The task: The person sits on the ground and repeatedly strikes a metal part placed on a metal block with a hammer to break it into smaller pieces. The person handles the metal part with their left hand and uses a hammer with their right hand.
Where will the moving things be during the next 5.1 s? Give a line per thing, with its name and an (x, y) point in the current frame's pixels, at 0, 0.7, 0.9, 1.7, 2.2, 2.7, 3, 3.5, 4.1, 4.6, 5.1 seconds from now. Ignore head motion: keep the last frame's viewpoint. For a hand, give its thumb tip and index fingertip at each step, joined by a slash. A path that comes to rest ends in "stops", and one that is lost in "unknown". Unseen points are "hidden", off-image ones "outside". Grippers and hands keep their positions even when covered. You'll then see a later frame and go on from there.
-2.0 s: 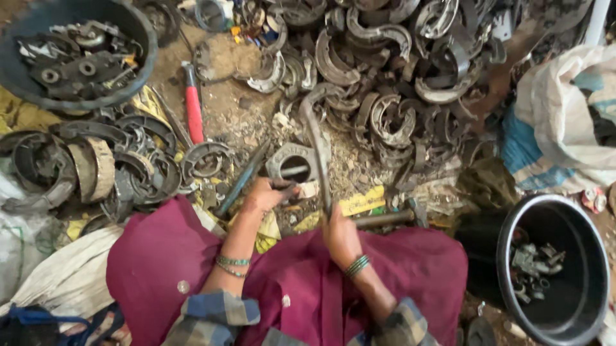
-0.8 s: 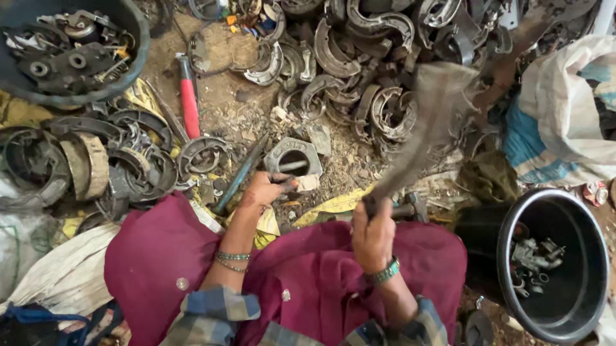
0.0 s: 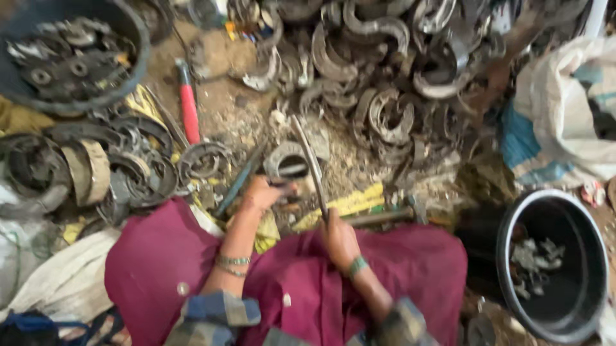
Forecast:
curved steel cleaver: (312, 168) (433, 127) (384, 156) (359, 135) (352, 138) (352, 144) (312, 164) (323, 162) (370, 157) (340, 163) (371, 160)
brake shoe with pale lining: (298, 186) (300, 189) (302, 187) (302, 189) (300, 187) (301, 186) (300, 188) (305, 179) (309, 178) (306, 180) (304, 179)
right hand: (317, 212)/(326, 205) (354, 208)/(360, 203) (341, 213)/(348, 212) (340, 209)/(348, 211) (338, 212)/(345, 213) (338, 210)/(345, 211) (320, 218)/(328, 217) (326, 221)/(333, 214) (358, 232)/(362, 224) (343, 239)/(349, 228) (355, 230)/(357, 227)

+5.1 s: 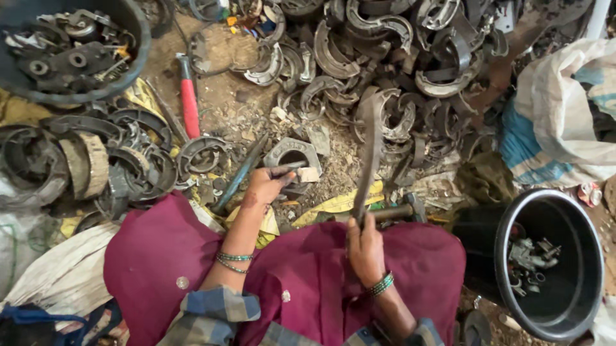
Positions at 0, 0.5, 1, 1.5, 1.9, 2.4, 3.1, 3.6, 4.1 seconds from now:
curved steel cleaver: (371, 156) (317, 168) (337, 157) (360, 146) (315, 171) (316, 173) (408, 153) (398, 153) (392, 156)
left hand: (294, 175)/(292, 170) (278, 175)/(279, 166) (282, 172)/(281, 172) (273, 176)/(276, 177) (280, 179)/(282, 180) (287, 179)/(288, 178) (291, 180)/(287, 184) (290, 181)/(287, 186) (288, 182)/(288, 180)
right hand: (354, 225)/(356, 222) (322, 219)/(329, 211) (331, 216)/(334, 210) (343, 213)/(348, 209) (319, 217)/(327, 212) (319, 219)/(328, 216) (355, 221)/(362, 220) (353, 220)/(359, 215) (350, 218)/(357, 214)

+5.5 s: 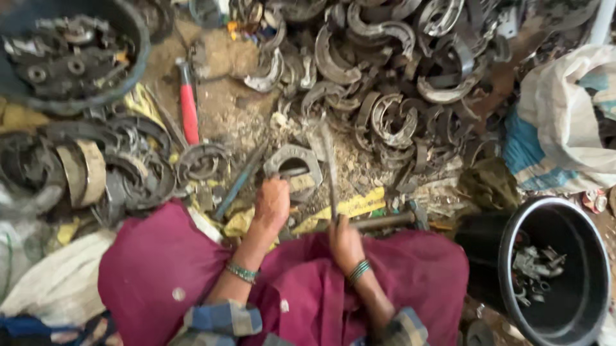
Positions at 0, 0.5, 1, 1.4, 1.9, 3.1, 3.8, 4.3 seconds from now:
curved steel cleaver: (331, 173) (318, 170) (320, 162) (311, 156) (311, 153) (345, 135) (435, 166) (322, 161)
left hand: (280, 185)/(282, 187) (282, 188)/(284, 186) (286, 183)/(285, 182) (283, 187)/(285, 188) (283, 183)/(284, 184) (282, 184)/(283, 183) (283, 190)/(285, 191) (282, 188)/(286, 175)
right hand: (328, 217)/(336, 215) (321, 216)/(330, 212) (321, 207)/(329, 204) (327, 214)/(329, 209) (327, 210)/(331, 205) (340, 203)/(346, 206) (351, 207)/(357, 204) (322, 214)/(329, 208)

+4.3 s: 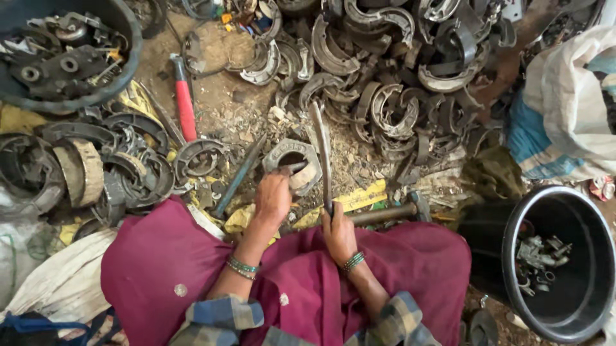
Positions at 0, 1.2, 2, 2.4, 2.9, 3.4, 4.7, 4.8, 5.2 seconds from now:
curved steel cleaver: (323, 156) (316, 164) (364, 150) (368, 143) (374, 145) (376, 194) (353, 187) stops
brake shoe with pale lining: (301, 176) (299, 180) (301, 183) (300, 181) (307, 169) (186, 94) hidden hidden hidden
brake shoe with dark lining: (364, 103) (364, 103) hidden hidden hidden hidden (380, 87) (387, 86) (408, 127)
left hand: (283, 183)/(287, 170) (293, 191)/(294, 192) (298, 190)/(299, 192) (297, 194)/(297, 195) (307, 174)/(301, 165) (213, 118)/(186, 104) (300, 146)/(282, 126) (302, 148)/(285, 128) (328, 164)/(320, 151)
right hand: (323, 210)/(331, 204) (323, 207)/(330, 205) (335, 203)/(342, 200) (334, 203)/(343, 198) (343, 199)/(345, 202) (362, 207)/(381, 195) (371, 102)/(394, 95) (379, 99)/(403, 94) (412, 116)/(410, 116)

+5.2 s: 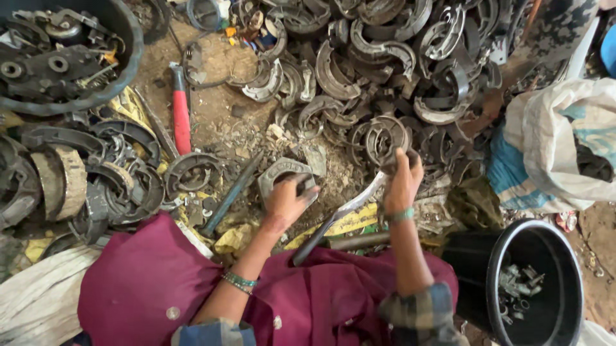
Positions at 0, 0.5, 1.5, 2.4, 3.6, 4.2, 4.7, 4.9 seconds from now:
curved steel cleaver: (342, 213) (342, 213) (342, 213) (342, 213) (360, 213) (389, 173) (368, 146) (368, 146)
brake shoe with dark lining: (401, 161) (314, 189) (310, 193) (320, 186) (311, 179) (305, 180) stops
left hand: (318, 190)/(310, 176) (312, 204)/(311, 184) (311, 200)/(308, 199) (303, 177)/(316, 179) (309, 204)/(311, 184) (299, 202)/(303, 187) (297, 199)/(297, 189) (294, 200)/(294, 196)
right hand: (400, 148)/(398, 147) (354, 227)/(360, 218) (356, 225)/(368, 217) (365, 225)/(376, 216) (343, 221)/(367, 209) (376, 176)/(387, 170) (384, 225)/(393, 217) (379, 228)/(377, 229)

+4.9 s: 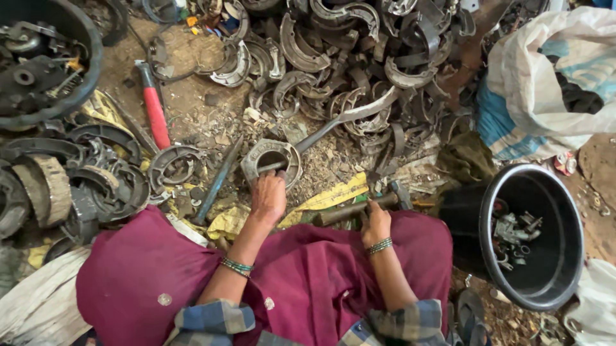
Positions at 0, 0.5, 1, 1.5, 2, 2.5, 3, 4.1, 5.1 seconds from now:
wooden-handled sledge hammer: (373, 205) (373, 205) (376, 201) (379, 202) (362, 189) (303, 193) (329, 188) (326, 175) (306, 194)
left hand: (279, 182)/(280, 178) (280, 183)/(280, 181) (285, 190)/(280, 177) (280, 185)/(280, 181) (273, 190)/(275, 188) (270, 184)/(273, 185) (275, 190)/(276, 192) stops
right hand: (370, 202)/(369, 203) (374, 202)/(371, 200) (360, 197)/(358, 200) (387, 192)/(382, 191) (363, 207)/(362, 205) (311, 205)/(319, 198) (323, 207)/(331, 200) (369, 207)/(374, 196) (322, 219)/(333, 211)

